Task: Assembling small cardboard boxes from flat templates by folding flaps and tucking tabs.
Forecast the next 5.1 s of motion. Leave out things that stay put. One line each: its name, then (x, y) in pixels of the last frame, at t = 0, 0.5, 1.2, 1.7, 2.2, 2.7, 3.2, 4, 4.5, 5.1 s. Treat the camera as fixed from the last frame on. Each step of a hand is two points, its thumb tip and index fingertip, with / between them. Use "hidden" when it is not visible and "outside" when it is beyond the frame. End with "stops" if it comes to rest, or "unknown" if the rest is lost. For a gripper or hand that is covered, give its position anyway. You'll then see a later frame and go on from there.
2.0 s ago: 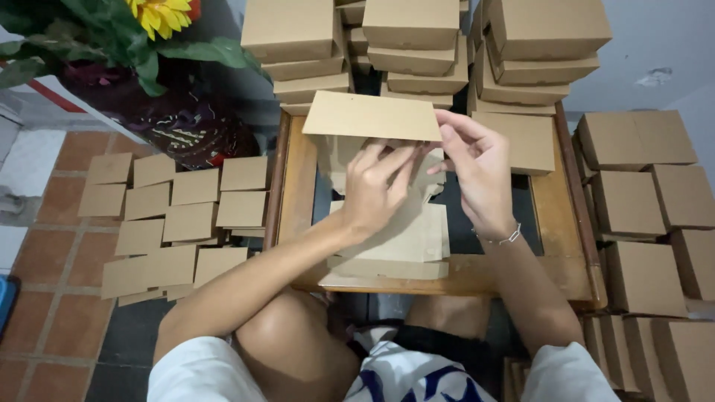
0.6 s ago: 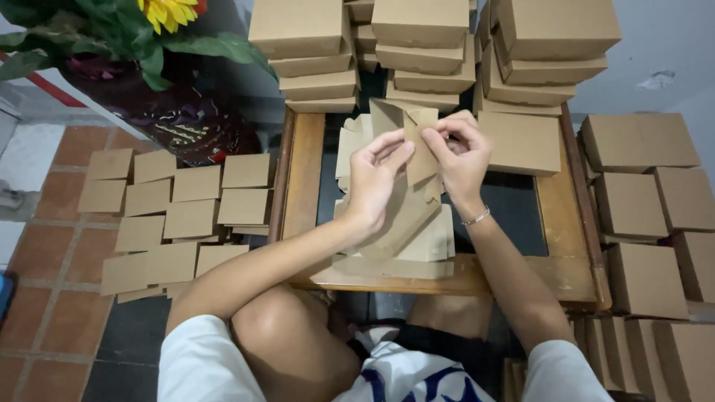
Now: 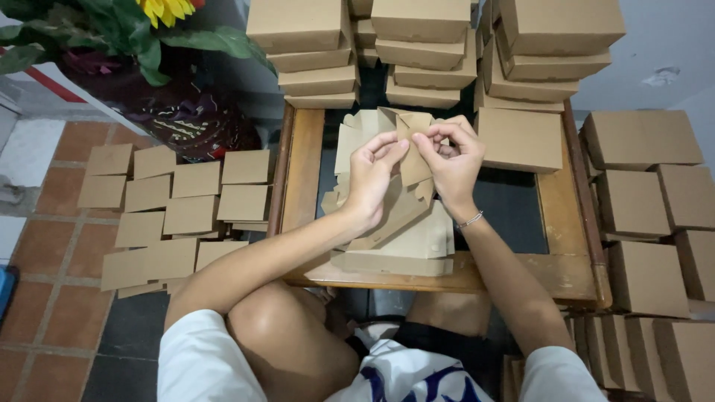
partly folded brown cardboard box: (402, 181) (400, 182) (399, 182) (399, 181) (394, 184) (380, 185) (369, 185) (371, 165) (373, 174) (375, 187)
left hand: (405, 143)/(407, 134) (403, 143)/(405, 137) (405, 146)/(407, 139) (406, 138)/(407, 122) (394, 141)/(397, 123) (393, 143)/(401, 135) (395, 145)/(407, 142) (356, 113)/(349, 94) (369, 117)/(375, 110) (385, 135)/(384, 122)
right hand: (414, 134)/(425, 133) (418, 132)/(427, 133) (422, 128)/(431, 130) (436, 123)/(428, 107) (417, 129)/(421, 120) (409, 134)/(414, 130) (409, 137)/(413, 132) (368, 165)/(385, 129) (364, 191)/(379, 118) (380, 186)/(387, 122)

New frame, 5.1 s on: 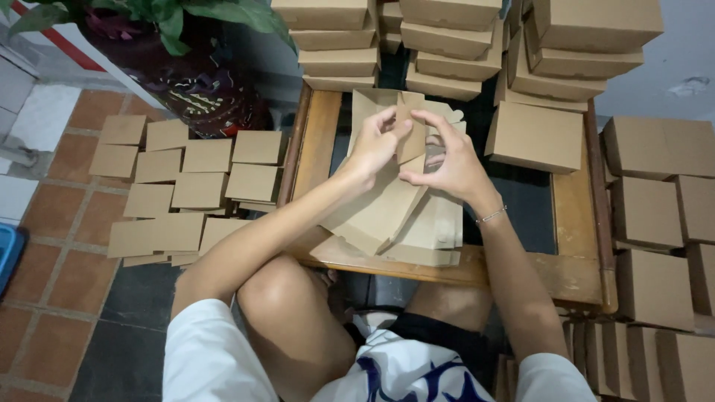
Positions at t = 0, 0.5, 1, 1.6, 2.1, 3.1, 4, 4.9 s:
partly folded brown cardboard box: (393, 176) (397, 173) (397, 174) (395, 175) (401, 167) (409, 130) (403, 124) (405, 121)
left hand: (407, 123)/(406, 110) (404, 108)/(407, 101) (402, 106)/(404, 100) (409, 103)/(407, 88) (393, 98)/(388, 85) (419, 116)/(426, 114) (417, 120)/(420, 112) (412, 120)/(416, 128)
right hand: (400, 175)/(412, 109) (414, 165)/(421, 115) (416, 170)/(427, 130) (420, 201)/(422, 149) (429, 151)/(440, 125) (434, 128)/(444, 100) (424, 128)/(437, 110) (427, 121)/(445, 120)

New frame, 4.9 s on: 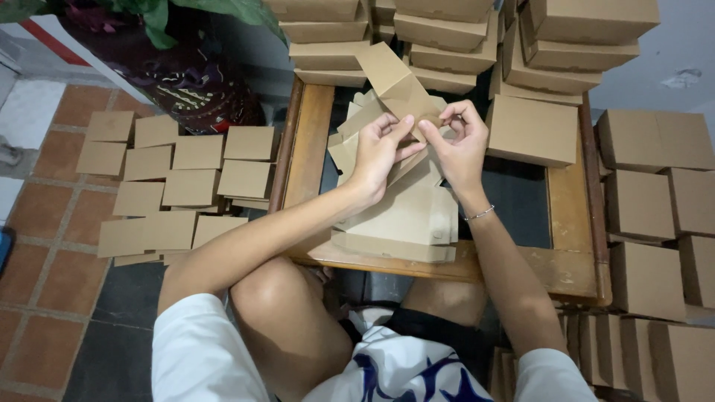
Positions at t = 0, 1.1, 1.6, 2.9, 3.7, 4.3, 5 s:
partly folded brown cardboard box: (402, 117) (413, 113) (421, 111) (417, 109) (414, 109) (416, 107) (407, 113)
left hand: (410, 117)/(413, 124) (413, 112)/(417, 106) (417, 107)/(434, 116) (430, 122)/(431, 127) (437, 129)/(433, 130) (439, 140)/(441, 140) (405, 168)/(425, 156)
right hand: (424, 118)/(443, 116) (451, 111)/(446, 94) (467, 129)/(454, 78) (440, 133)/(449, 80) (445, 128)/(447, 81) (461, 127)/(454, 79) (512, 110)/(461, 85)

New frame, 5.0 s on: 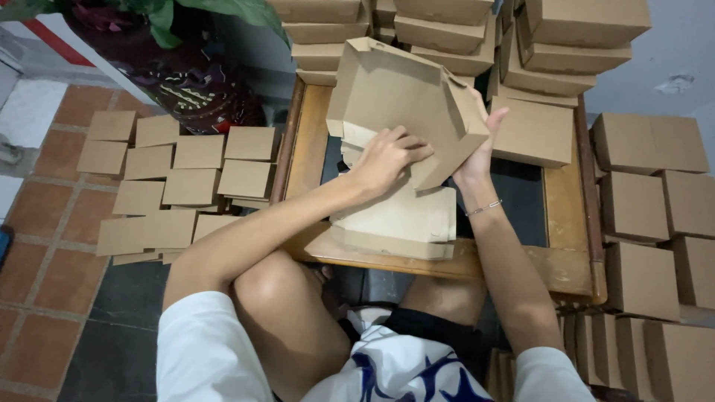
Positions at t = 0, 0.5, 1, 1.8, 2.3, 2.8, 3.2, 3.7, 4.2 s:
partly folded brown cardboard box: (408, 112) (405, 129) (397, 127) (394, 132) (387, 136) (365, 118) (362, 112) (362, 121) (363, 121)
left hand: (405, 166)/(426, 154) (399, 157)/(414, 152) (408, 137)/(432, 136) (440, 129)/(442, 128) (442, 129)/(439, 128) (410, 158)/(409, 139) (401, 159)/(406, 131) (391, 161)/(400, 142) (389, 161)/(401, 146)
right hand: (512, 108)/(461, 84) (498, 106)/(456, 89) (436, 112)/(436, 95) (431, 117)/(432, 100) (430, 122)/(436, 99) (431, 118)/(437, 109) (433, 118)/(421, 112) (430, 122)/(417, 119) (426, 119)/(430, 120)

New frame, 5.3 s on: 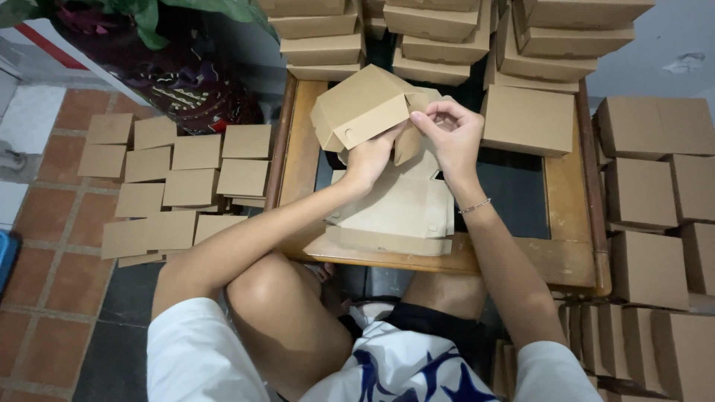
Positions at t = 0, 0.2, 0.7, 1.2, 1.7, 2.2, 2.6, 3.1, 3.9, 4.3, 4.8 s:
partly folded brown cardboard box: (371, 112) (374, 112) (374, 113) (375, 114) (388, 119) (385, 121) (380, 121) (376, 121) (350, 112) (348, 115) (355, 109)
left hand: (404, 126)/(379, 111) (407, 127)/(381, 113) (404, 126)/(382, 108) (410, 128)/(399, 112) (402, 114)/(408, 101) (400, 115)/(409, 100) (410, 115)/(410, 109) (393, 117)/(407, 111) (392, 165)/(383, 150) (391, 164)/(385, 147) (396, 143)/(403, 133)
right hand: (412, 113)/(425, 113) (413, 111)/(426, 111) (416, 110)/(428, 112) (419, 111)/(430, 110) (433, 100)/(440, 83) (423, 110)/(429, 93) (406, 121)/(421, 96) (407, 120)/(424, 95) (420, 115)/(418, 105) (414, 114)/(416, 110) (408, 117)/(409, 113)

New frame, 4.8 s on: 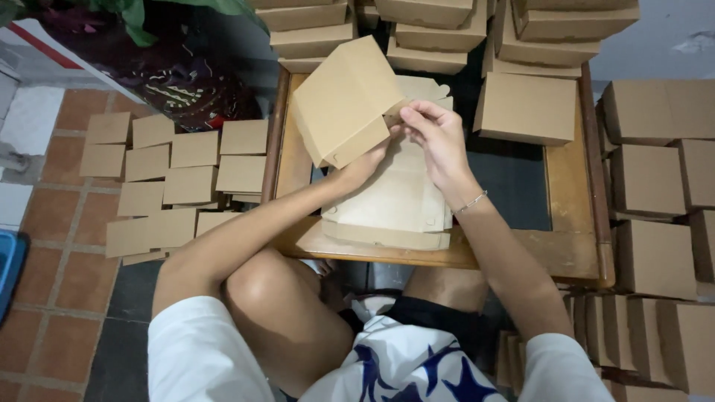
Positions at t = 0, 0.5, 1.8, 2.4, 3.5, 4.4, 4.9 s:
partly folded brown cardboard box: (349, 104) (357, 109) (365, 122) (356, 117) (368, 112) (368, 112) (374, 116)
left hand: (391, 138)/(399, 127) (391, 125)/(398, 134) (394, 135)/(401, 116) (399, 135)/(402, 112) (400, 124)/(395, 123) (399, 121)/(397, 118) (389, 114)/(394, 101)
right hand: (402, 111)/(403, 107) (405, 108)/(411, 89) (419, 108)/(415, 103) (410, 109)/(412, 111) (412, 108)/(422, 108) (414, 105)/(425, 101) (415, 106)/(423, 93)

